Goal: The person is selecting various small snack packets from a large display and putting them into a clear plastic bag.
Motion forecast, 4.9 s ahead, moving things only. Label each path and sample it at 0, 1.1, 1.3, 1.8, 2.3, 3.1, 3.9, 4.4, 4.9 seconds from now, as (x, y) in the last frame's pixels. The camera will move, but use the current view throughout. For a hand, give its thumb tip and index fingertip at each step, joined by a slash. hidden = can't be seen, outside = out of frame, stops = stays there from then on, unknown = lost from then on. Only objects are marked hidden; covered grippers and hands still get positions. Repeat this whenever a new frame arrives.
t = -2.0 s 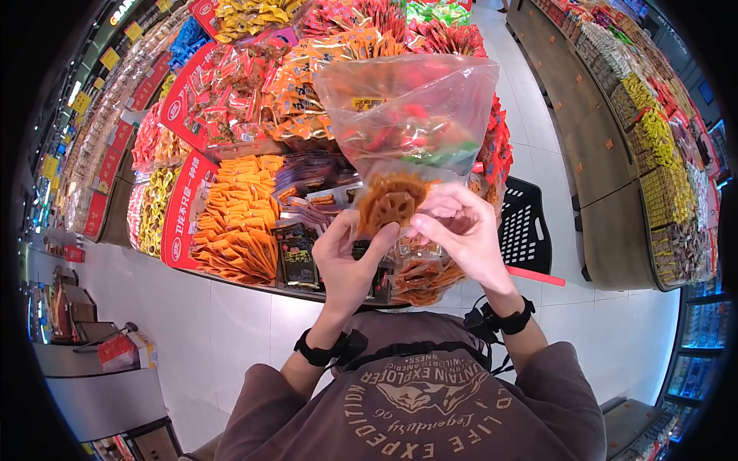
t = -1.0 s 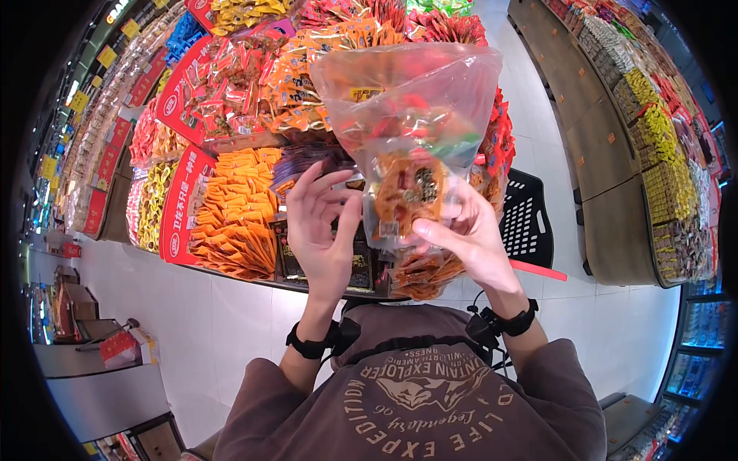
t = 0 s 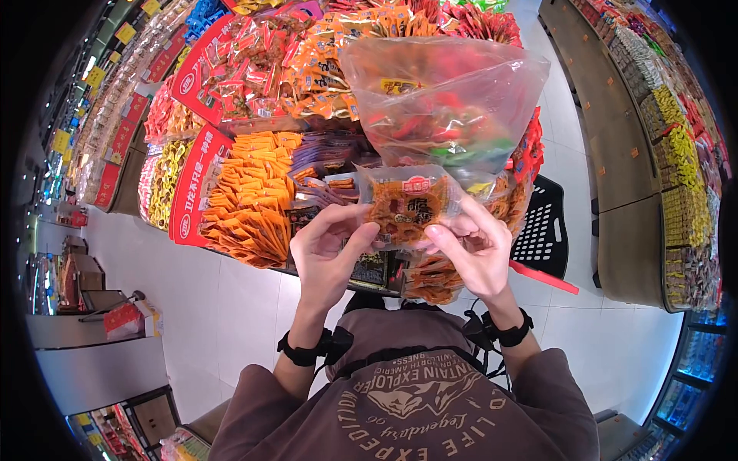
clear packet of lotus root slices: (406, 207) (253, 207) (240, 208) (237, 220) (243, 227) (226, 236) (227, 228) (226, 225) (224, 215)
left hand: (371, 226)/(366, 204) (229, 218)/(235, 208) (216, 220)/(222, 207) (235, 257)/(219, 204) (235, 262)/(222, 217) (222, 254)/(216, 216) (214, 236)/(209, 215) (225, 237)/(227, 216) (218, 232)/(222, 207)
right hand: (432, 228)/(437, 179) (267, 224)/(279, 168) (251, 225)/(270, 170) (249, 240)/(265, 194) (272, 246)/(269, 223) (253, 254)/(225, 226) (239, 224)/(240, 227) (231, 241)/(243, 218) (234, 227)/(244, 200)

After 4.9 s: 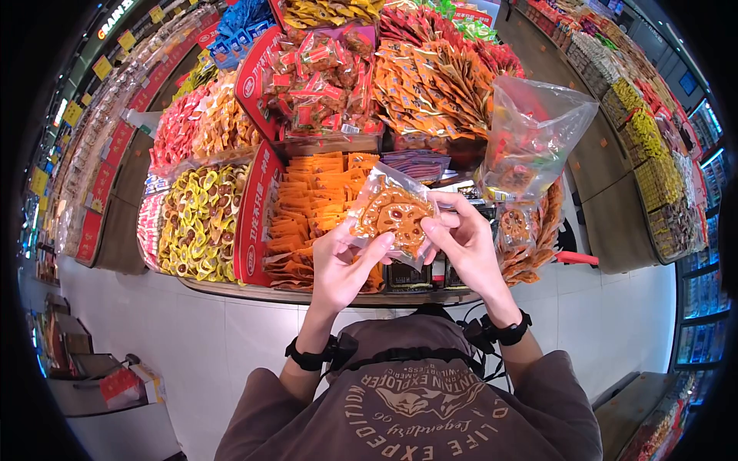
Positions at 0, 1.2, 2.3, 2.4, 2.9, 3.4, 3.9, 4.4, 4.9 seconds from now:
clear packet of lotus root slices: (394, 217) (409, 226) (410, 244) (402, 244) (398, 248) (403, 245) (398, 230) (412, 228) (409, 230)
left hand: (386, 237)/(384, 209) (401, 253)/(401, 237) (382, 252)/(386, 235) (375, 251)/(385, 237) (363, 252)/(379, 241) (351, 235)/(359, 207) (382, 244)/(370, 205) (394, 244)/(379, 203) (392, 251)/(382, 206)
right hand: (423, 225)/(420, 199) (450, 211)/(435, 204) (441, 228)/(431, 194) (439, 234)/(431, 191) (429, 250)/(426, 199) (432, 239)/(435, 193) (432, 227)/(440, 181) (435, 234)/(432, 204) (433, 232)/(431, 202)

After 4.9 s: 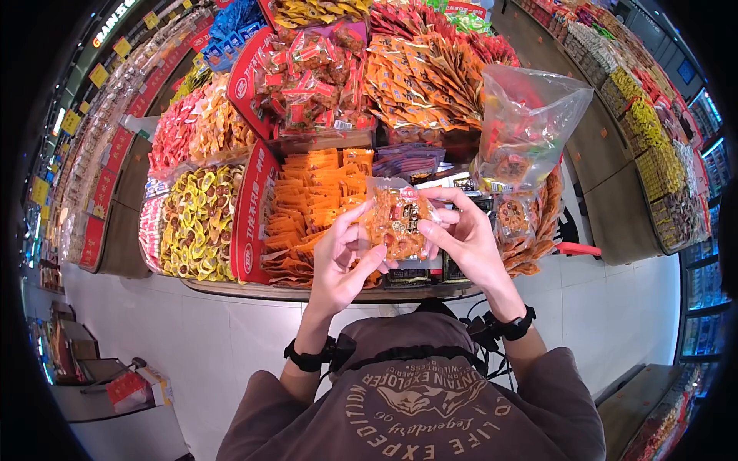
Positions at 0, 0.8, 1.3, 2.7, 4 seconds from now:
clear packet of lotus root slices: (399, 222) (401, 226) (403, 227) (360, 225) (484, 188)
left hand: (382, 244)/(371, 199) (388, 240)/(375, 200) (385, 252)/(375, 203) (358, 224)/(360, 223) (461, 213)/(457, 196)
right hand: (423, 224)/(421, 193) (423, 232)/(422, 197) (425, 232)/(425, 197) (402, 243)/(401, 203) (482, 194)/(485, 182)

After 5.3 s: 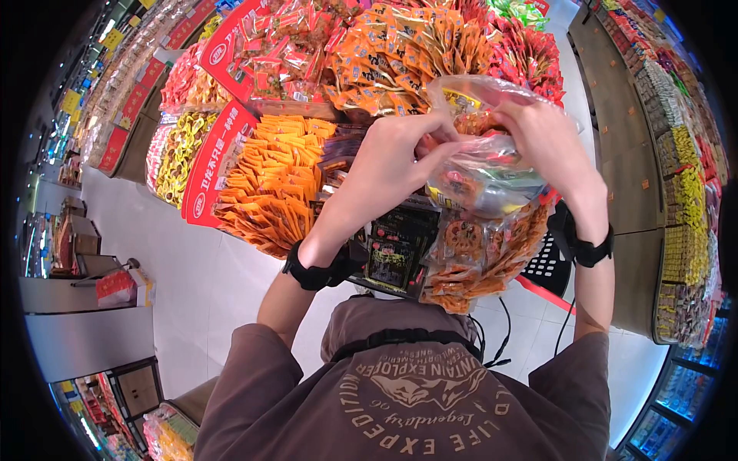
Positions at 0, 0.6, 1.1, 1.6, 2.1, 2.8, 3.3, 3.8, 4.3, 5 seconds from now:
orange packet of spicy sticks: hidden hidden hidden hidden hidden (284, 195) (351, 210) (387, 219) (424, 227) (438, 241)
clear plastic bag of snacks: (490, 152) (491, 135) (498, 134) stops
left hand: (459, 150)/(456, 139) (370, 129)/(374, 111) (264, 194)/(262, 185) (278, 204)/(276, 197) (261, 192)/(256, 189) (255, 195)/(251, 190) (331, 246)/(332, 193) (370, 250)/(374, 205) (401, 254)/(398, 245) (407, 270)/(403, 262)
right hand: (504, 118)/(508, 116) (542, 97)/(545, 92) (321, 252)/(323, 241) (276, 280)/(280, 272) (263, 251)/(261, 239) (289, 198)/(306, 180) (381, 194)/(387, 167) (418, 229)/(416, 214) (443, 236)/(441, 246) (459, 254)/(459, 267)

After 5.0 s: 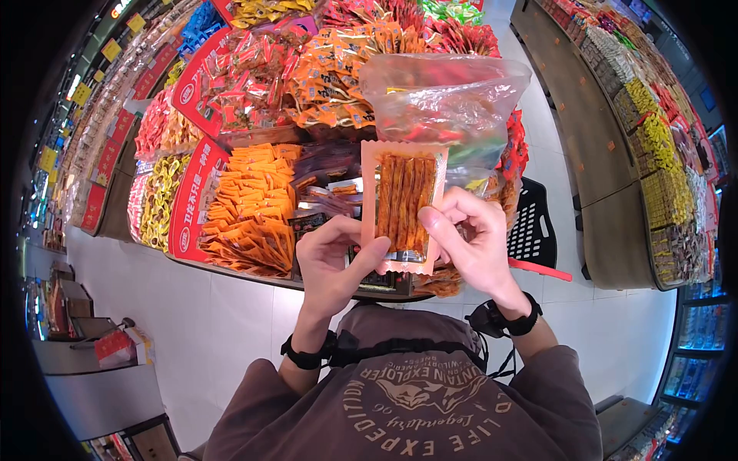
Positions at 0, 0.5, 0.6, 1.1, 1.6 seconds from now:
orange packet of spicy sticks: (404, 205) (394, 199) (399, 198) (394, 181) (401, 188)
left hand: (382, 240)/(377, 232) (373, 230)/(374, 220) (376, 229)/(376, 218) (378, 219)/(373, 200) (390, 230)/(390, 216)
right hand: (424, 211)/(428, 225) (430, 200)/(424, 224) (432, 200)/(425, 221) (403, 218)/(410, 168) (415, 201)/(410, 172)

